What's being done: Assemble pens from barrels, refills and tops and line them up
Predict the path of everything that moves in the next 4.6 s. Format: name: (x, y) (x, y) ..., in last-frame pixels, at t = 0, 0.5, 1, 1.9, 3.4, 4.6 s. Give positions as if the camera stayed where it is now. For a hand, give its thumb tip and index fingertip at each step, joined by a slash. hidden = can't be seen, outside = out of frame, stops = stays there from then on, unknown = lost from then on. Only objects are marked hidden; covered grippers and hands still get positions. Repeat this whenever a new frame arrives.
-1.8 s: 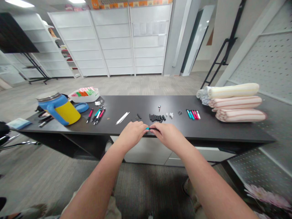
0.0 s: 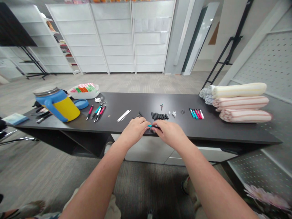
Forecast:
teal pen with black grip: (151, 126) (150, 125) (151, 125) (146, 121) (148, 121) (148, 122)
left hand: (148, 128)/(150, 127) (149, 128)/(151, 123) (147, 127)/(151, 124) (142, 123)/(145, 121) (146, 124)/(148, 121) (147, 125)/(147, 123)
right hand: (153, 128)/(153, 127) (153, 127)/(153, 126) (153, 126)/(154, 128) (170, 118)/(167, 117) (159, 117)/(161, 117) (156, 121)/(156, 118)

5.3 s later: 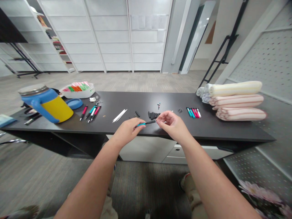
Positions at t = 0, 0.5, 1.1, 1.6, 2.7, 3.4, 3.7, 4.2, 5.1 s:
teal pen with black grip: (145, 123) (144, 125) (144, 126) (144, 127) (126, 116) (130, 112) (128, 110) (129, 110) (141, 123)
left hand: (144, 126)/(146, 125) (144, 128)/(145, 128) (144, 129)/(144, 129) (144, 129)/(144, 129) (129, 116)/(128, 118) (131, 114)/(131, 117) (130, 112)/(130, 116) (131, 113)/(130, 117) (143, 126)/(144, 125)
right hand: (157, 121)/(159, 119) (154, 127)/(158, 123) (152, 128)/(155, 124) (152, 130)/(154, 125) (194, 109)/(194, 109) (180, 117)/(181, 114) (182, 115)/(181, 110) (182, 113)/(181, 112) (156, 123)/(156, 122)

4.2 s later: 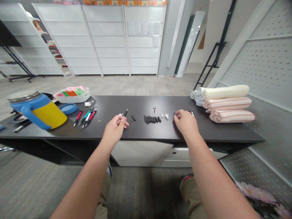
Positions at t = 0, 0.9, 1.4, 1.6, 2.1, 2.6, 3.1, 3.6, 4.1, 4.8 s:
teal pen with black grip: (125, 115) (137, 128) (137, 128) (138, 128) (137, 129) (138, 130) (139, 127) (138, 117) (129, 121) (131, 121)
left hand: (126, 118)/(126, 121) (139, 130)/(139, 129) (139, 130)/(139, 129) (140, 131)/(140, 130) (140, 131)/(140, 130) (140, 132)/(141, 130) (139, 130)/(140, 126) (134, 121)/(124, 110) (130, 114)/(134, 119) (134, 116)/(137, 122)
right hand: (177, 116)/(176, 115) (152, 128)/(151, 126) (149, 129)/(149, 126) (148, 130)/(148, 128) (148, 129)/(148, 132) (148, 130)/(149, 134) (150, 127)/(151, 133) (149, 124)/(149, 130) (155, 113)/(155, 114) (157, 109)/(153, 109)

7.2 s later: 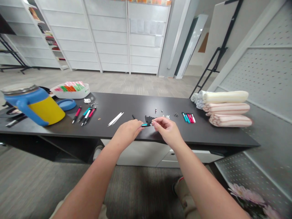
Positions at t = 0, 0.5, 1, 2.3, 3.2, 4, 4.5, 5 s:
teal pen with black grip: (144, 125) (143, 124) (144, 124) (146, 128) (145, 129) (100, 118) (84, 119) (92, 108)
left hand: (143, 128)/(141, 129) (142, 127)/(141, 128) (142, 127)/(142, 128) (144, 130)/(143, 129) (144, 130)/(143, 129) (93, 104)/(102, 122) (84, 103)/(94, 121) (103, 108)/(101, 105)
right hand: (153, 123)/(153, 124) (151, 124)/(150, 123) (151, 125)/(149, 123) (152, 130)/(153, 133) (152, 131)/(153, 135) (149, 129)/(154, 135) (148, 131)/(154, 137) (147, 132)/(154, 138)

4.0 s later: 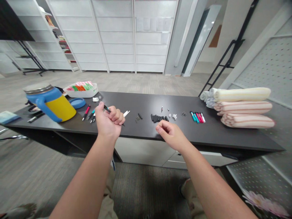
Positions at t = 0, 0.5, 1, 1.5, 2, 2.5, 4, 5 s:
teal pen with black grip: hidden hidden (96, 105) (104, 111) stops
teal pen barrel: (193, 117) (193, 117) (193, 117) (193, 117) (193, 117) (194, 116) (192, 110) (148, 125)
left hand: (101, 101)/(110, 119) (93, 101)/(102, 118) (110, 106)/(109, 104) (104, 113)/(103, 113) (107, 113)/(106, 114) (115, 114)/(113, 117) (120, 120)/(119, 123) (120, 121)/(120, 123)
right hand: (155, 128)/(161, 133) (154, 129)/(161, 136) (154, 130)/(161, 137) (153, 131)/(160, 137) (173, 117)/(174, 121) (194, 118)/(197, 117) (194, 114)/(195, 113) (154, 130)/(155, 129)

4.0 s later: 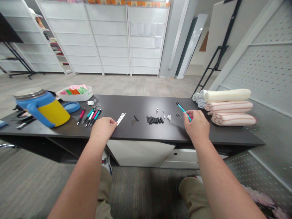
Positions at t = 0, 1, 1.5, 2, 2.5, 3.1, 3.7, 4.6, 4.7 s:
teal pen barrel: (184, 111) (143, 126) (187, 116) (185, 117) (185, 117) (185, 117) (185, 117) hidden hidden
white pen barrel: (195, 118) (195, 118) (195, 117) (196, 116) (202, 118) (153, 119) (141, 123) stops
left hand: (116, 123)/(115, 126) (116, 124)/(116, 126) (116, 124)/(115, 127) (115, 124)/(114, 127) (115, 124)/(114, 126) (139, 124)/(140, 114) (143, 127)/(139, 122) (143, 126)/(144, 124) (143, 126)/(144, 124)
right hand: (186, 114)/(187, 114) (149, 131)/(150, 131) (189, 120)/(192, 121) (197, 118)/(196, 115) (204, 121)/(205, 121) (158, 122)/(157, 122) (170, 119)/(173, 117) (168, 114)/(168, 115) (168, 114)/(167, 115)

